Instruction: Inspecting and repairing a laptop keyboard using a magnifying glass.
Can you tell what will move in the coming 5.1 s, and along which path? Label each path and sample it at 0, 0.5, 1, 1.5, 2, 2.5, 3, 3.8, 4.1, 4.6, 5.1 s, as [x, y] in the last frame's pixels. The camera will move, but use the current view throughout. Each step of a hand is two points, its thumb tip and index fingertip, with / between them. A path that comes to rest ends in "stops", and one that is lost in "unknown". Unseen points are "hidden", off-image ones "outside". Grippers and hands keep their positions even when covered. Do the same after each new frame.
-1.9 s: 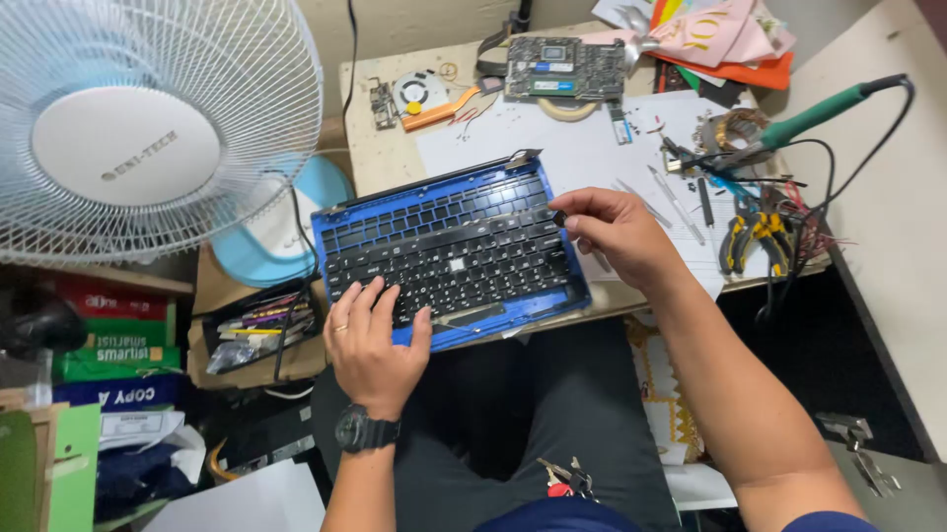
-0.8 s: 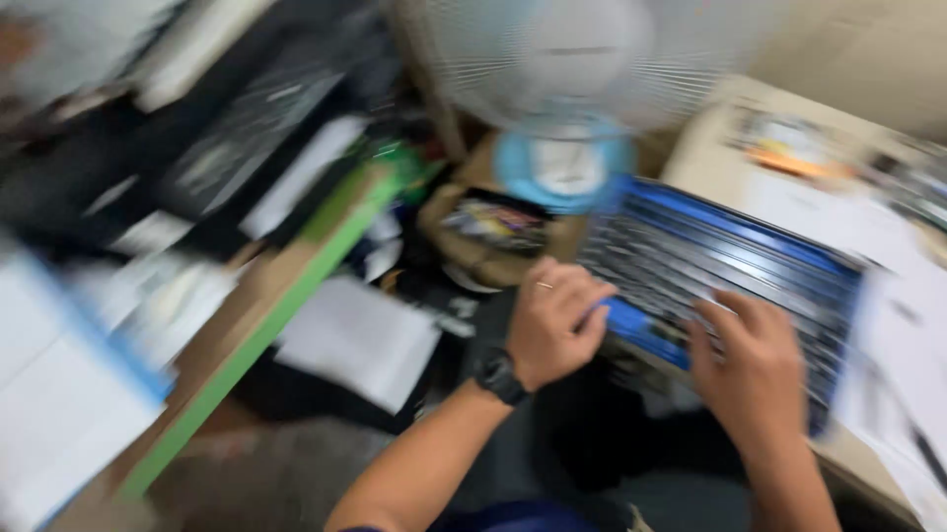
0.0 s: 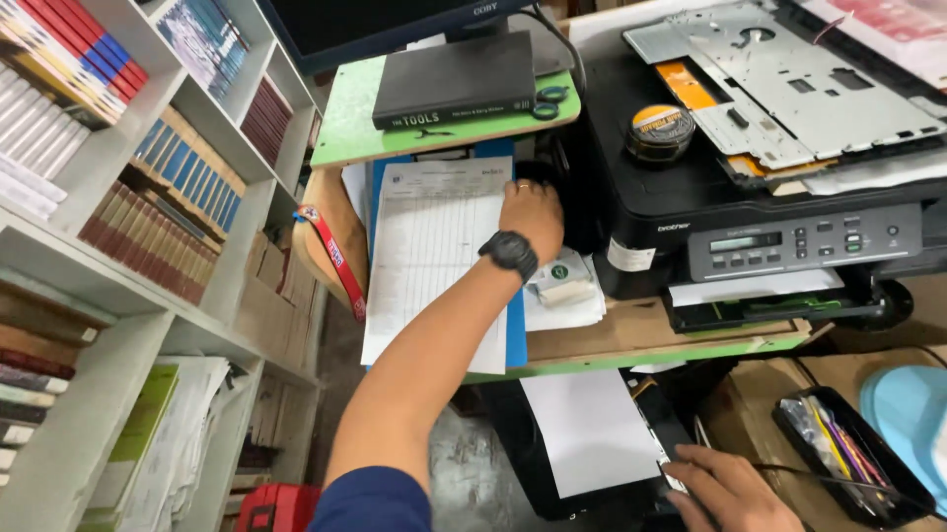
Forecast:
black magnifying glass: hidden hidden hidden hidden hidden hidden hidden hidden [523, 259] [581, 301] [617, 279]
blue clipboard with printed forms: [441, 259] [447, 261] [452, 262] [449, 258] [433, 244] [426, 275] [432, 302] [433, 309] [429, 315] [456, 269] [456, 269]
bundle of white papers and packets: [562, 291] [562, 291] [562, 291] [577, 256] [558, 232] [512, 239] [535, 275] [535, 275] [535, 275] [557, 253] [558, 227]
left hand: [552, 216]/[555, 195] [524, 213]/[520, 208] [505, 163]/[511, 143] [535, 281]/[555, 220] [501, 252]/[525, 176] [454, 206]/[478, 192] [473, 220]/[480, 212] [485, 236]/[494, 219] [485, 231]/[485, 229] [552, 264]/[539, 253] [571, 286]/[568, 281]
right hand: [677, 492]/[672, 458] [689, 508]/[688, 476] [646, 471]/[642, 445] [549, 306]/[567, 264] [509, 244]/[514, 189] [532, 264]/[528, 238] [527, 247]/[518, 230] [500, 239]/[504, 230] [499, 282]/[501, 276] [566, 324]/[575, 320] [604, 317]/[606, 310]

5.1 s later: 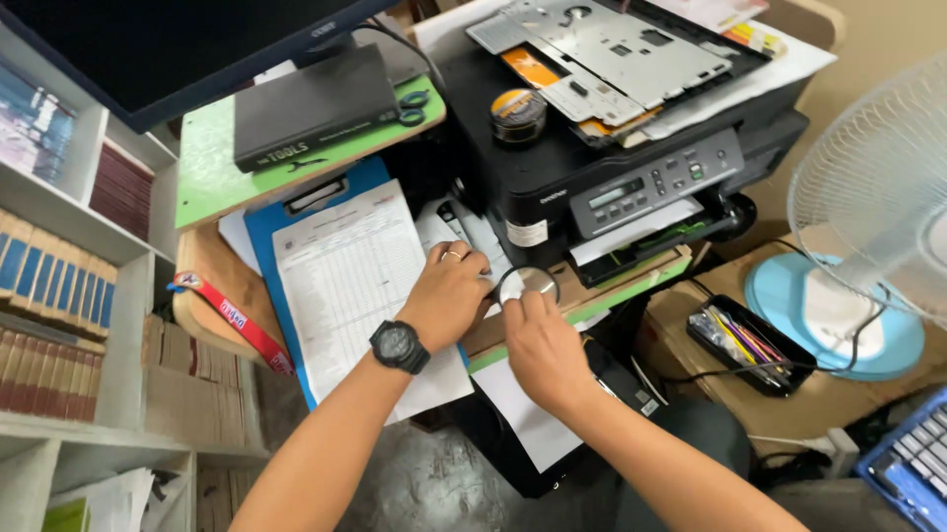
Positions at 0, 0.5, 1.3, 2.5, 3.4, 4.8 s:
black magnifying glass: [525, 291] [556, 287] [577, 318] [588, 334] outside outside
blue clipboard with printed forms: [355, 291] [355, 291] [411, 254] [376, 230] hidden hidden
left hand: [483, 303]/[480, 299] [514, 305]/[515, 292] [420, 327]/[419, 309] [498, 347]/[513, 357] outside outside
right hand: [517, 330]/[518, 322] [559, 349]/[569, 344] [588, 344]/[562, 349] [601, 364]/[579, 375] outside outside

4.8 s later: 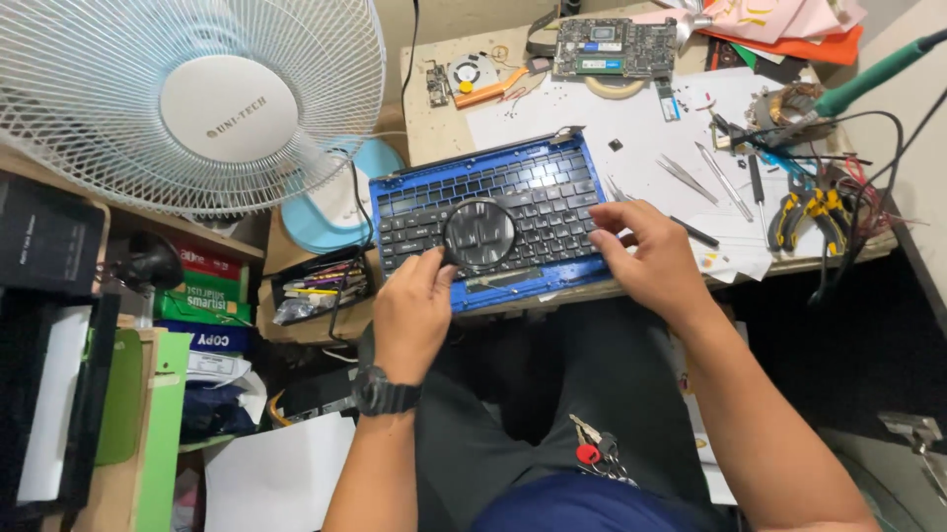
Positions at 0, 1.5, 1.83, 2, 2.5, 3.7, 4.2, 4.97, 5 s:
black laptop keyboard: [491, 231] [480, 238] [479, 228] [477, 220] [480, 212] [558, 210] [553, 202] stops
black magnifying glass: [478, 235] [507, 244] [497, 237] [485, 232] [446, 181] [522, 155] [619, 198] [573, 199] [573, 200]
left hand: [452, 268]/[443, 255] [465, 274]/[461, 254] [459, 265]/[453, 248] [450, 262]/[443, 244] [415, 209]/[413, 197] [506, 195]/[502, 190] [602, 255]/[598, 216] [533, 244]/[506, 188] [533, 244]/[505, 188]
right hand: [594, 235]/[592, 212] [570, 272]/[517, 194] [569, 267]/[516, 190] [569, 257]/[515, 182] [568, 249]/[525, 174] [621, 240]/[615, 169] [603, 243]/[596, 234] [604, 225]/[607, 209] [605, 225]/[607, 208]

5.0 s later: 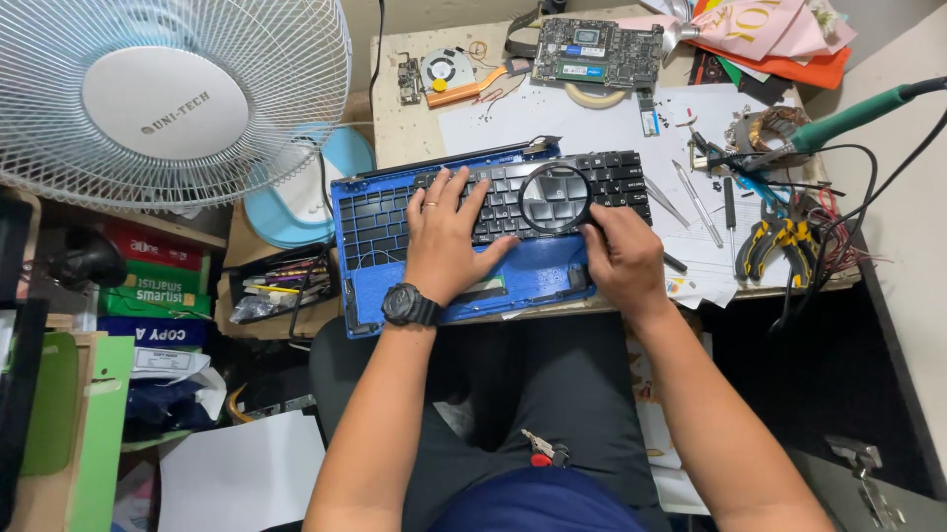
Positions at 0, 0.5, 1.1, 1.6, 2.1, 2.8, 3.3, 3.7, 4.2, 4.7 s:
left hand: [511, 243]/[484, 183] [512, 245]/[483, 187] [512, 244]/[484, 186] [511, 245]/[483, 187] [511, 247]/[484, 189] [512, 247]/[484, 189] [510, 248]/[483, 190] [507, 250]/[489, 178] [505, 253]/[481, 161] [507, 256]/[489, 168]

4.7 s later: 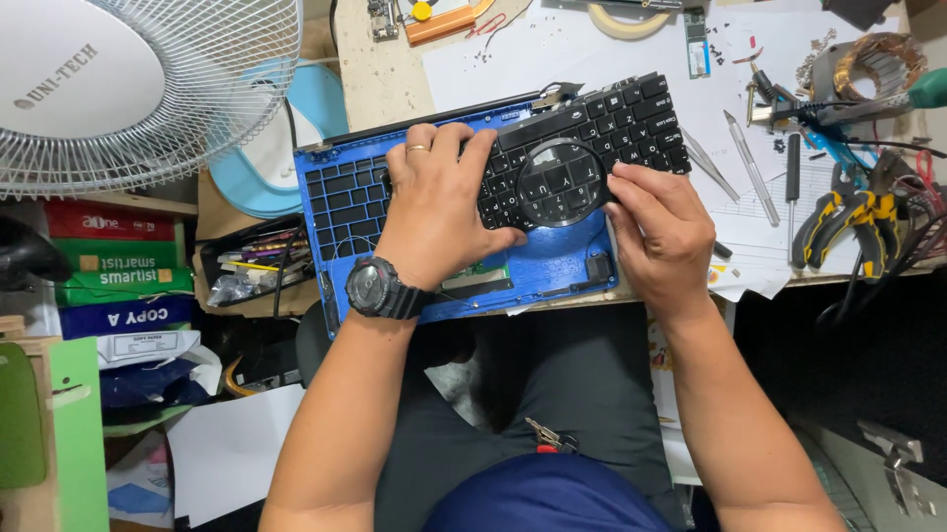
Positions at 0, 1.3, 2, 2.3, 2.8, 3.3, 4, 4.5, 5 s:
black laptop keyboard: [547, 163] [546, 163] [546, 161] [547, 163] [546, 162] [543, 192] [581, 124] [552, 176] [569, 184]
black magnifying glass: [561, 183] [557, 183] [554, 181] [553, 182] [553, 183] [570, 175] [599, 177] [566, 175] [546, 174]
left hand: [515, 246]/[492, 135] [522, 244]/[489, 140] [520, 246]/[487, 144] [519, 247]/[486, 145] [520, 249]/[485, 145] [513, 210]/[491, 153] [487, 172]/[500, 164] [509, 212]/[490, 181] [565, 256]/[563, 232]
right hand: [608, 203]/[609, 178] [605, 202]/[606, 177] [603, 203]/[605, 176] [603, 204]/[603, 178] [603, 204]/[604, 180] [618, 205]/[622, 180] [654, 210]/[664, 184] [622, 193]/[625, 168] [590, 250]/[594, 212]

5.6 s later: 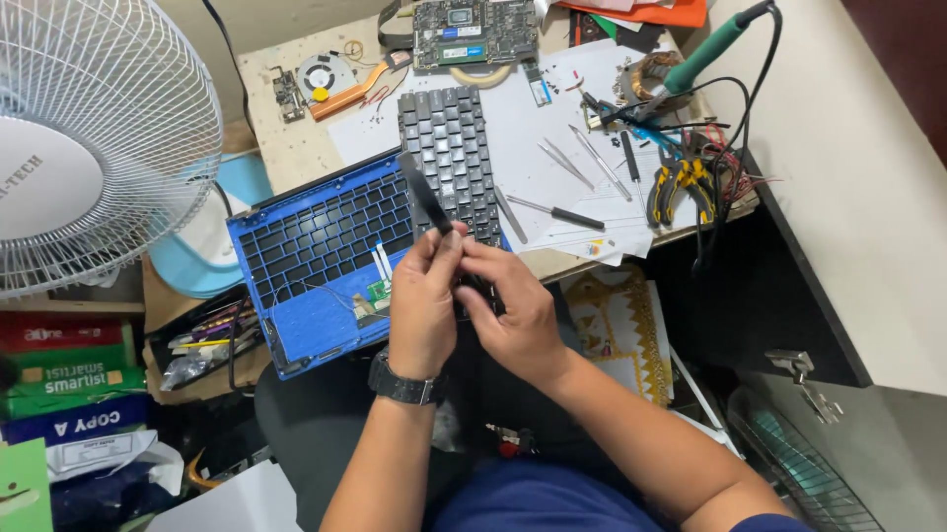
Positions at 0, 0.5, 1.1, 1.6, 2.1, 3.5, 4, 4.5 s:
black magnifying glass: [425, 192] [419, 178] [419, 168] [409, 173] [455, 191] [458, 209] [459, 194] [456, 198]
metal tweezers: [509, 216] [501, 192] [531, 176] [517, 204] [535, 187] [519, 206] [505, 198] [497, 199]
left hand: [451, 237]/[461, 229] [415, 230]/[411, 224] [395, 216]/[387, 203] [384, 218]/[375, 206] [414, 222]/[408, 206] [426, 244]/[416, 231] stops
right hand: [467, 287]/[472, 258] [500, 207]/[505, 191] [539, 192]/[536, 178] [510, 221]/[502, 180] [499, 194]/[494, 176] [471, 201]/[468, 185] [468, 199]/[463, 175] [467, 204]/[461, 177]

